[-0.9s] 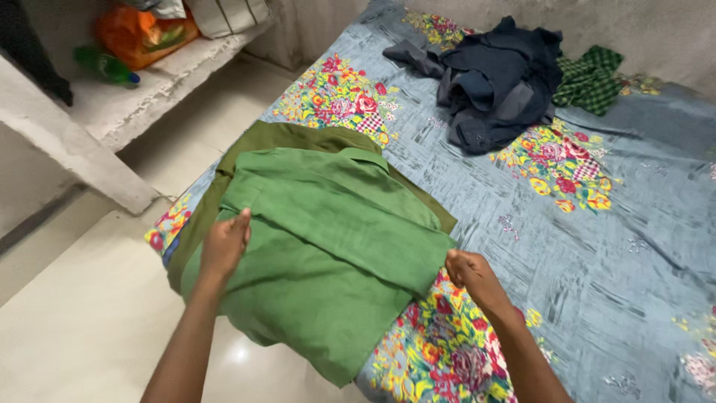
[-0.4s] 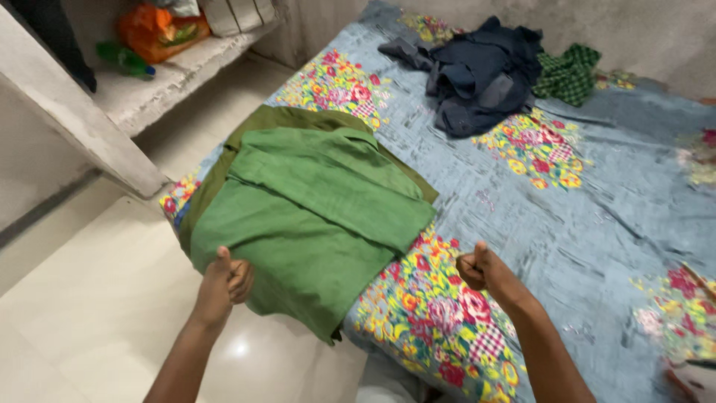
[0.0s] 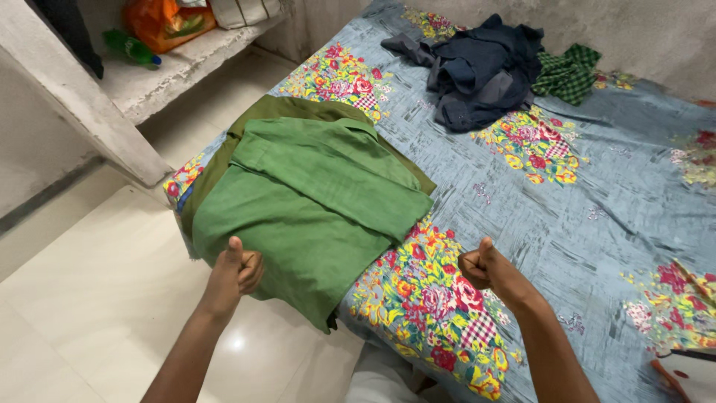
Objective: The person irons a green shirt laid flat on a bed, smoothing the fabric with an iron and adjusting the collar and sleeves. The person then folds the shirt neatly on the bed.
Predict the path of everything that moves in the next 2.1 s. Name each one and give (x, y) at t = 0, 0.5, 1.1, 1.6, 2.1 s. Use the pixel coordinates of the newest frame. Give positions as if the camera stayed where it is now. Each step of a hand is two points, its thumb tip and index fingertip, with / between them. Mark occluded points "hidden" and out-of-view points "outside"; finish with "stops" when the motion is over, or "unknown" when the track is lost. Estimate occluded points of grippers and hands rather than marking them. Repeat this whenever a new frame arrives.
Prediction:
left hand: (229, 239)/(236, 279) (242, 239)/(245, 280) (249, 240)/(250, 281) stops
right hand: (490, 239)/(490, 274) (499, 248)/(498, 279) (498, 251)/(497, 285) (503, 254)/(502, 286) (502, 252)/(504, 286)

